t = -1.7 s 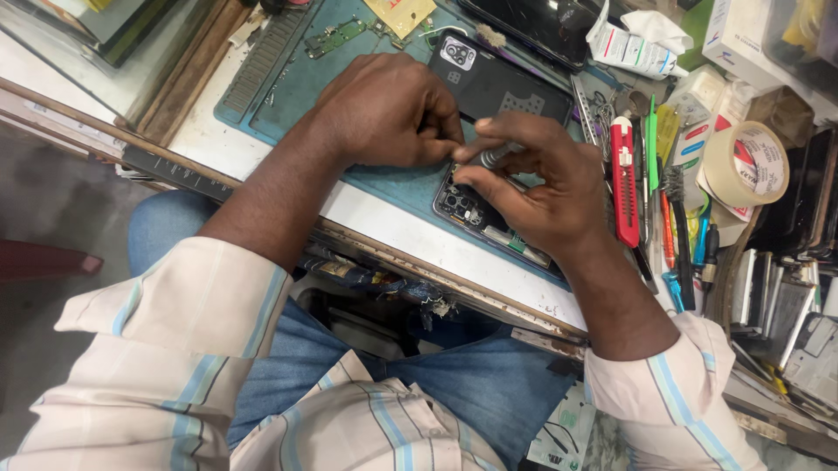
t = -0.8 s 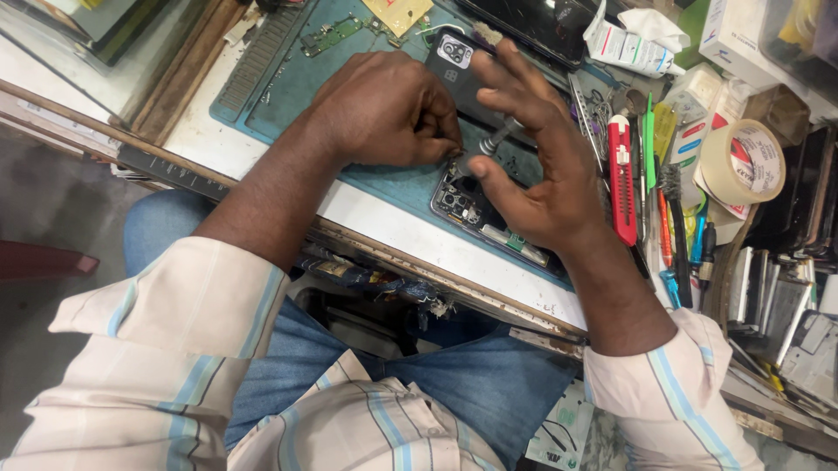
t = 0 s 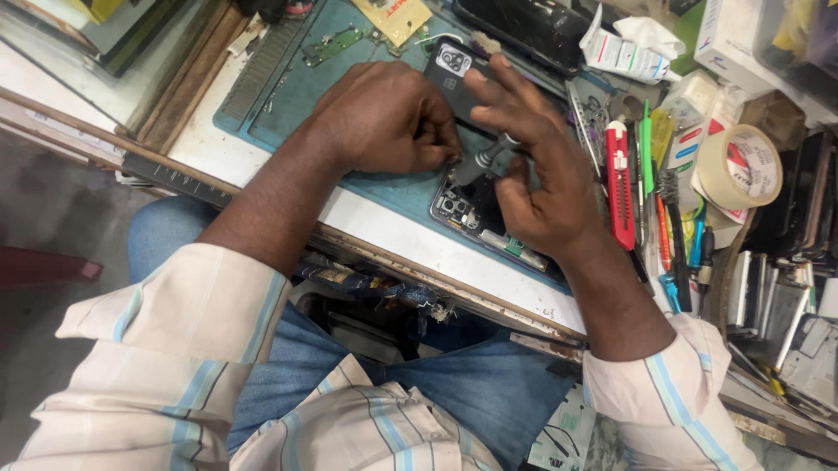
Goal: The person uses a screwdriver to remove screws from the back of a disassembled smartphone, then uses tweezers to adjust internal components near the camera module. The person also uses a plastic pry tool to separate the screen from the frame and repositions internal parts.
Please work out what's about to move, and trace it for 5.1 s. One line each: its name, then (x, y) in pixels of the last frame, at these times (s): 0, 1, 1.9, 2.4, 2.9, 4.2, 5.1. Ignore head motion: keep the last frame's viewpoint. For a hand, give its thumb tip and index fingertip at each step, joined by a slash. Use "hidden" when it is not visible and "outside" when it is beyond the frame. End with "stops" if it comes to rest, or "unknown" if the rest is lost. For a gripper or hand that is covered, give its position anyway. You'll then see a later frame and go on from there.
gray precision screwdriver: (482, 160) (483, 158) (612, 76) (621, 81) (570, 107) (492, 169) (496, 165)
right hand: (508, 167)/(477, 107) (459, 185)/(482, 109) (593, 74)/(615, 64) (613, 80)/(621, 71) (539, 119)/(574, 78) (480, 189)/(482, 138) (515, 174)/(490, 119)

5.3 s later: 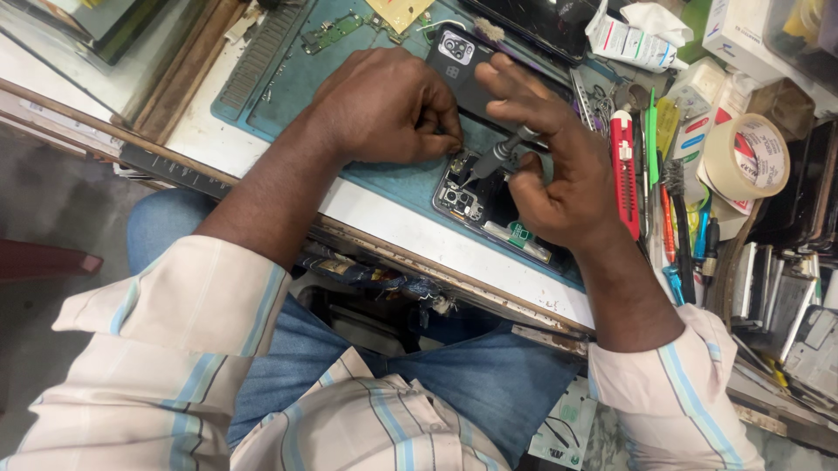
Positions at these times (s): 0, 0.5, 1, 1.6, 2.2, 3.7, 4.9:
gray precision screwdriver: (498, 154) (498, 155) (498, 155) (498, 156) (493, 154) (548, 117) (479, 184)
right hand: (527, 164)/(490, 107) (519, 163)/(494, 105) (521, 162)/(491, 109) (531, 146)/(500, 108) (477, 177)/(495, 95) (514, 146)/(576, 75) (454, 208)/(469, 160)

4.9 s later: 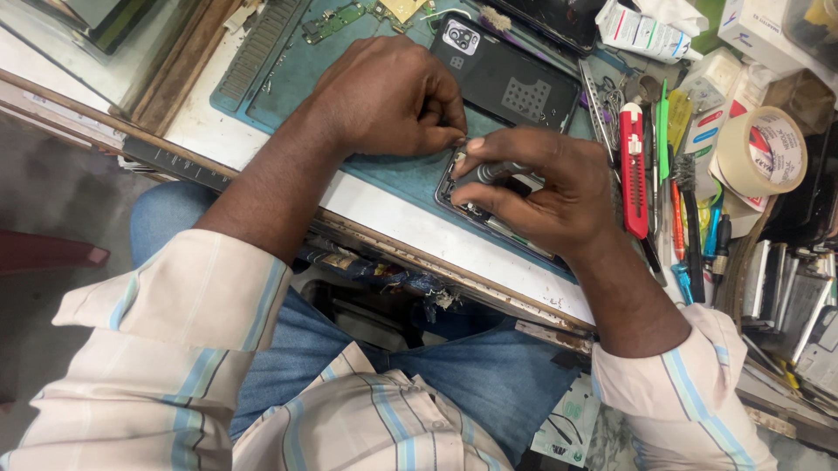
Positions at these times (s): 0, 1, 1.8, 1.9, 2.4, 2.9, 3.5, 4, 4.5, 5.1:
gray precision screwdriver: (484, 174) (479, 167) (481, 164) (482, 159) (482, 160) (479, 163) (482, 151) (568, 86) (615, 54) (553, 118)
right hand: (458, 199)/(474, 148) (494, 163)/(469, 120) (510, 157)/(470, 111) (486, 172)/(480, 114) (481, 175)/(481, 115) (474, 185)/(479, 117) (469, 173)/(486, 89) (541, 105)/(615, 8) (599, 57)/(618, 36) (523, 138)/(572, 72)

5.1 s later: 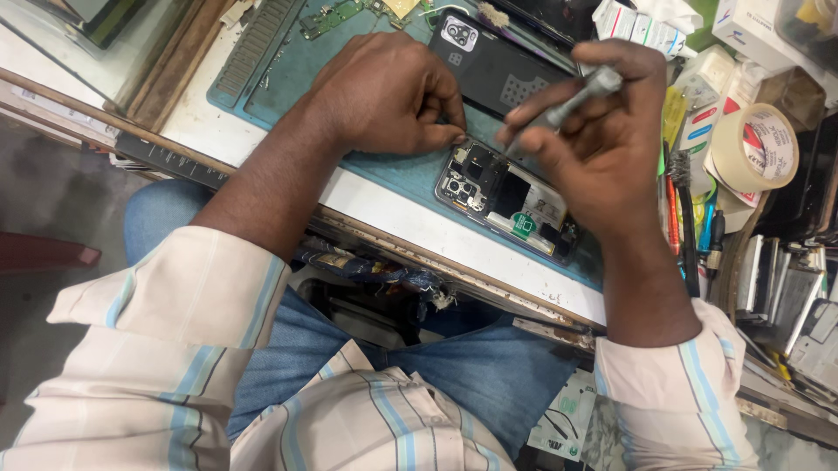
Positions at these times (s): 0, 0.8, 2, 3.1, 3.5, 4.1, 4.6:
gray precision screwdriver: (558, 114) (491, 171) (489, 168) (508, 144) (506, 152) (498, 151) (498, 151)
left hand: (449, 136)/(442, 124) (447, 135)/(442, 123) (452, 131)/(427, 116) (456, 132)/(450, 105) (453, 131)/(430, 108) (454, 131)/(442, 105) (453, 133)/(435, 107)
right hand: (527, 134)/(577, 67) (467, 205)/(486, 138) (479, 183)/(473, 127) (499, 169)/(488, 104) (501, 176)/(487, 115) (492, 167)/(480, 100) (485, 168)/(482, 97)

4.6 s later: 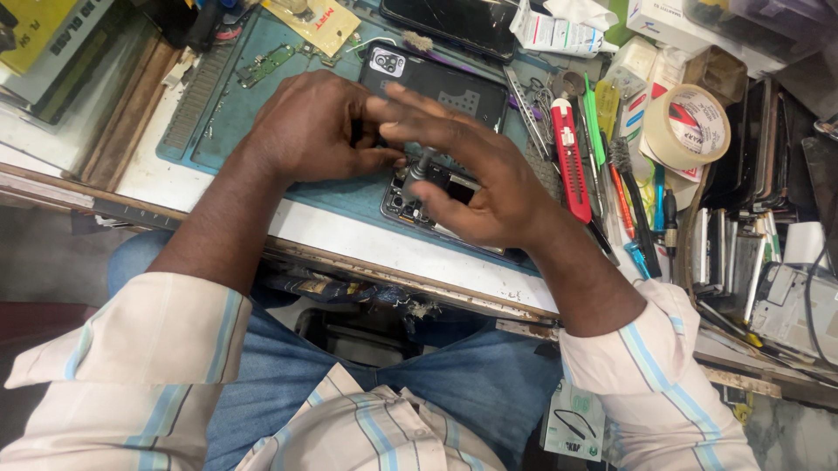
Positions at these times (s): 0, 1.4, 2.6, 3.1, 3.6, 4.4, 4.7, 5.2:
gray precision screwdriver: (416, 173) (431, 150) (417, 165) (423, 157) (419, 159) (550, 176) (553, 201) (534, 213)
right hand: (411, 190)/(388, 128) (427, 168)/(438, 84) (411, 186)/(410, 114) (419, 177)/(423, 103) (414, 178)/(417, 104) (523, 166)/(521, 129) (525, 188)/(526, 164) (522, 121)/(534, 86)

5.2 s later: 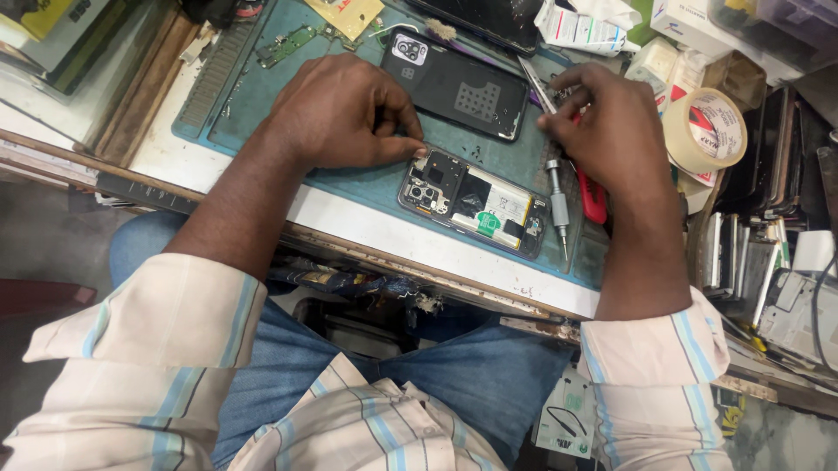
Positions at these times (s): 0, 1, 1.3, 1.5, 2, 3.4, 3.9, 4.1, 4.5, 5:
metal tweezers: (543, 97) (606, 59) (568, 122) (542, 121) (462, 188) (455, 198) stops
right hand: (546, 119)/(559, 84) (568, 99)/(565, 94) (553, 141)/(529, 76) (602, 121)/(530, 70) (468, 209)/(454, 188) (456, 211)/(453, 194) stops

